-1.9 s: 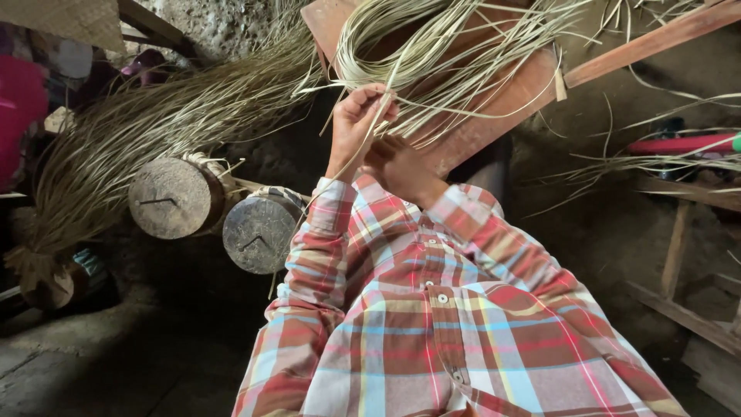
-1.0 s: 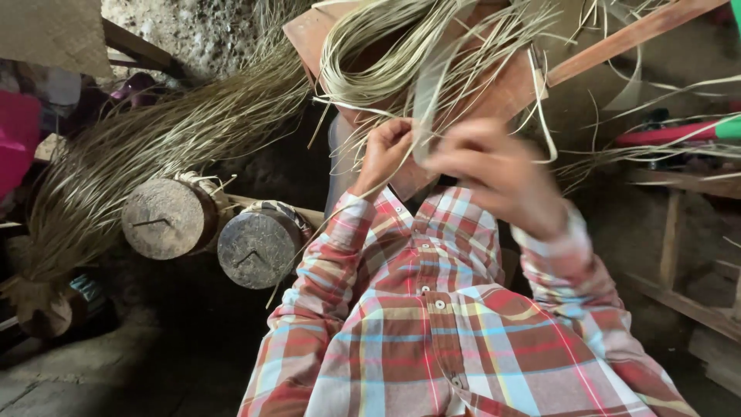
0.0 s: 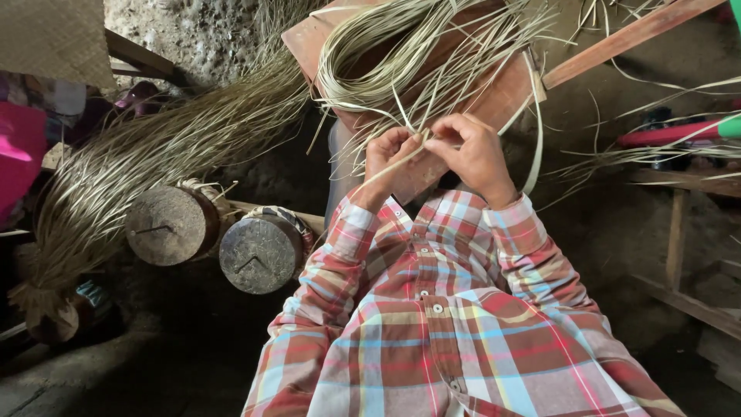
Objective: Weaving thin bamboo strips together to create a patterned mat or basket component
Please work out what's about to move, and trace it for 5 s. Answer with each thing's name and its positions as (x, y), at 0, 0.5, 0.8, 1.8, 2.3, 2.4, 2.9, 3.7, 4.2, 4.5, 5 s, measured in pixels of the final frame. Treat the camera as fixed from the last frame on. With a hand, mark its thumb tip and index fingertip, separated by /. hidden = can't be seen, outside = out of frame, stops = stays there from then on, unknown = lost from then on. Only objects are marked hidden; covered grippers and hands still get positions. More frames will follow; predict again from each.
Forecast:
small weave of bamboo strips: (421, 137) (410, 133) (417, 133) (419, 136) (421, 137) (421, 137) (420, 137) (361, 107) (366, 97) (365, 100) (402, 114)
left hand: (419, 137)/(421, 136) (424, 142)/(426, 137) (418, 132)/(419, 133) (419, 136)/(422, 138) (420, 136)/(421, 135) (419, 135)/(422, 136) (419, 138)/(422, 137) (391, 128)/(393, 137) (364, 100)/(365, 106) (365, 103)/(366, 108) (402, 116)/(405, 117)
right hand: (424, 142)/(427, 129) (366, 193)/(370, 182) (417, 137)/(421, 127) (426, 137)/(425, 136) (428, 142)/(428, 132) (429, 139)/(426, 129) (420, 155)/(423, 123) (346, 144)/(337, 128) (367, 178)/(370, 168) (375, 177)/(376, 172) (590, 174)/(591, 180)

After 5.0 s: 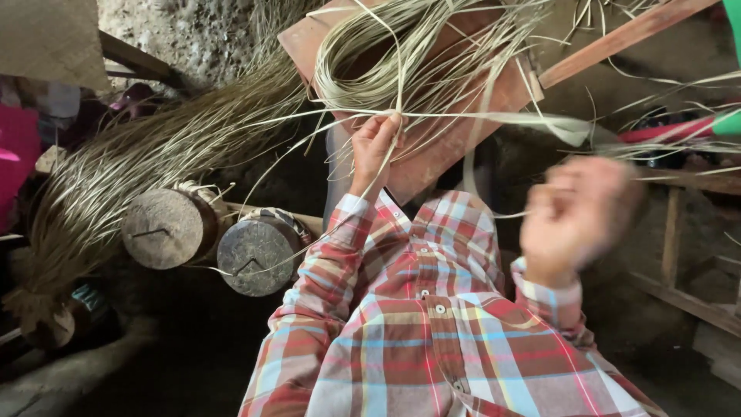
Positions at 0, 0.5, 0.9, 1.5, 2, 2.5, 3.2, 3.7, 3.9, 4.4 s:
small weave of bamboo strips: (398, 114) (446, 141) (437, 132) (438, 127) (431, 125) stops
left hand: (398, 116)/(401, 117) (443, 148)/(447, 146) (435, 131)/(438, 127) (438, 129)/(441, 125) (432, 126)/(435, 126) (433, 129)/(436, 123) (427, 125)/(428, 123) stops
right hand: (584, 172)/(586, 178) (465, 81)/(459, 79) (450, 139)/(441, 135) (446, 133)/(445, 124) (442, 132)/(437, 123) (438, 132)/(437, 125) (439, 132)/(433, 122) (441, 129)/(439, 117) (431, 146)/(434, 120) (436, 133)/(440, 120)

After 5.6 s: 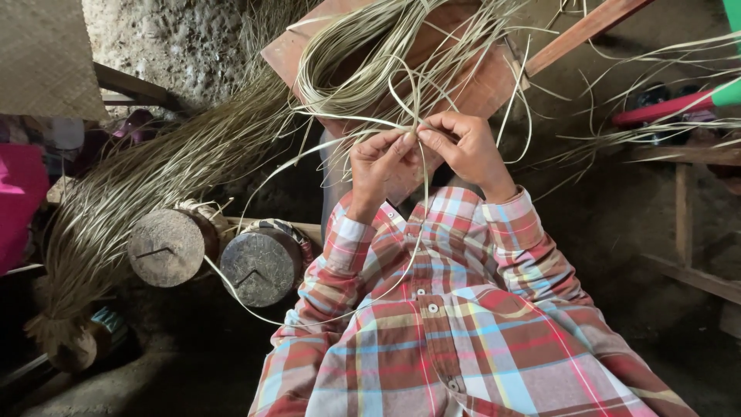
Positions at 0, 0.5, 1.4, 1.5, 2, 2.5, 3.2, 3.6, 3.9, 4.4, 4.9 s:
right hand: (417, 129)/(415, 128) (417, 140)/(416, 133) (420, 131)/(418, 128) (422, 129)/(420, 121) (411, 132)/(416, 124) (408, 145)/(406, 139) (425, 122)/(428, 118) (423, 125)/(428, 124) (420, 118)/(422, 115) (421, 119)/(428, 120) (417, 120)/(422, 126)

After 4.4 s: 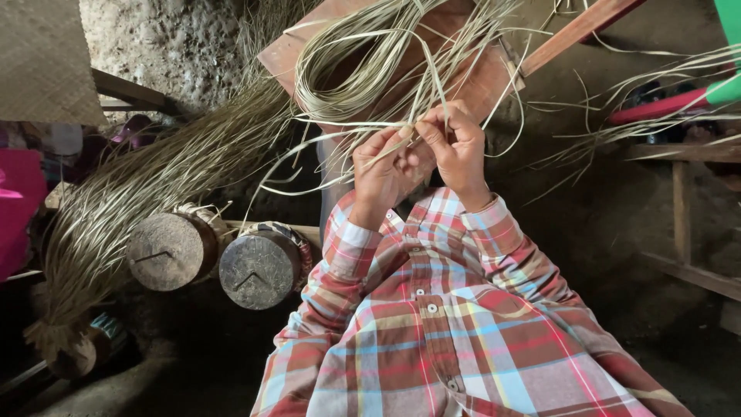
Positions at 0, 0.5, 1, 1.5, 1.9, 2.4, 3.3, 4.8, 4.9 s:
small weave of bamboo strips: (411, 127) (408, 127) (409, 126) (404, 123) (395, 130) (401, 126) (403, 126) (411, 130) (415, 132)
right hand: (417, 121)/(423, 122) (413, 122)/(418, 129) (415, 130)/(416, 125) (415, 139)/(409, 113) (394, 159)/(388, 150) (496, 85)/(483, 96) (411, 130)/(407, 124) (411, 153)/(410, 154) (413, 152)/(413, 150)

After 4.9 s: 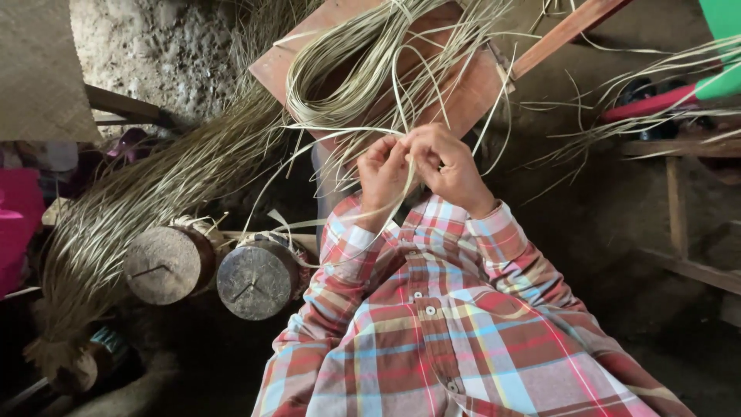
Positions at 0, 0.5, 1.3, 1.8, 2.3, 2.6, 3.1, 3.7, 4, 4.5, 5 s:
small weave of bamboo strips: (405, 137) (404, 136) (413, 139) (411, 138) (410, 137) (411, 134) (421, 129) (419, 129) (415, 133) (409, 145) (415, 140)
left hand: (408, 139)/(409, 141) (402, 134)/(405, 137) (415, 136)/(419, 139) (412, 139)/(412, 140) (410, 138)/(409, 138) (411, 138)/(412, 136) (410, 146)/(413, 138) (419, 145)/(410, 114) (408, 134)/(408, 125) (600, 147)/(612, 142) (359, 161)/(364, 142)
right hand: (404, 157)/(404, 154) (470, 115)/(470, 107) (417, 146)/(422, 148) (410, 141)/(411, 140) (408, 137)/(409, 136) (412, 132)/(416, 134) (423, 124)/(423, 133) (424, 126)/(422, 132) (418, 126)/(418, 139) (410, 148)/(412, 145) (414, 139)/(414, 140)

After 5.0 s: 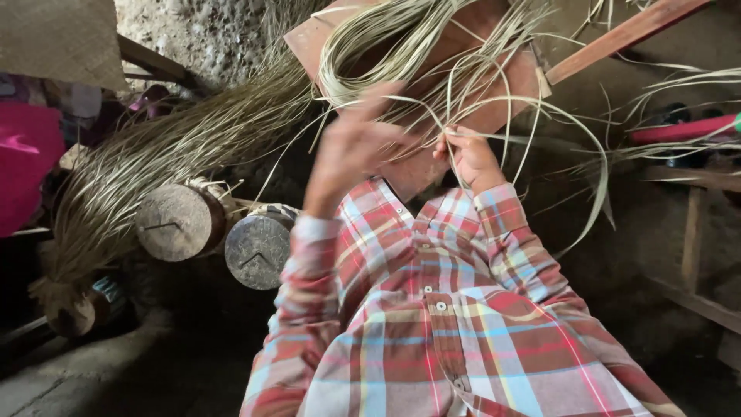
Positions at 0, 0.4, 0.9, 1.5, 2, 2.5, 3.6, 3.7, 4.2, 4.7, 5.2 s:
small weave of bamboo strips: (445, 131) (438, 131) (433, 128) (437, 129) (446, 118) (445, 120) (455, 118) (452, 120) (448, 122) (454, 119) (457, 120)
single thin bamboo strip: hidden hidden (403, 119) (140, 149) (360, 61) (422, 79) (450, 116) (449, 120) (373, 112) (431, 95) (436, 97)
left hand: (393, 141)/(400, 123) (338, 154)/(338, 158) (353, 153)/(349, 156) (25, 373)/outside (444, 142)/(453, 134) (438, 129)/(442, 121) (444, 141)/(453, 122) (444, 145)/(454, 139) (269, 105)/(269, 109) (440, 152)/(448, 139) (431, 144)/(443, 124)
right hand: (444, 130)/(443, 131) (436, 130)/(435, 131) (432, 130)/(432, 130) (437, 129)/(436, 129) (445, 121)/(445, 109) (441, 127)/(442, 120) (441, 130)/(434, 125) (441, 134)/(431, 128) (448, 123)/(444, 124) (453, 118)/(450, 121) (460, 118)/(457, 120)

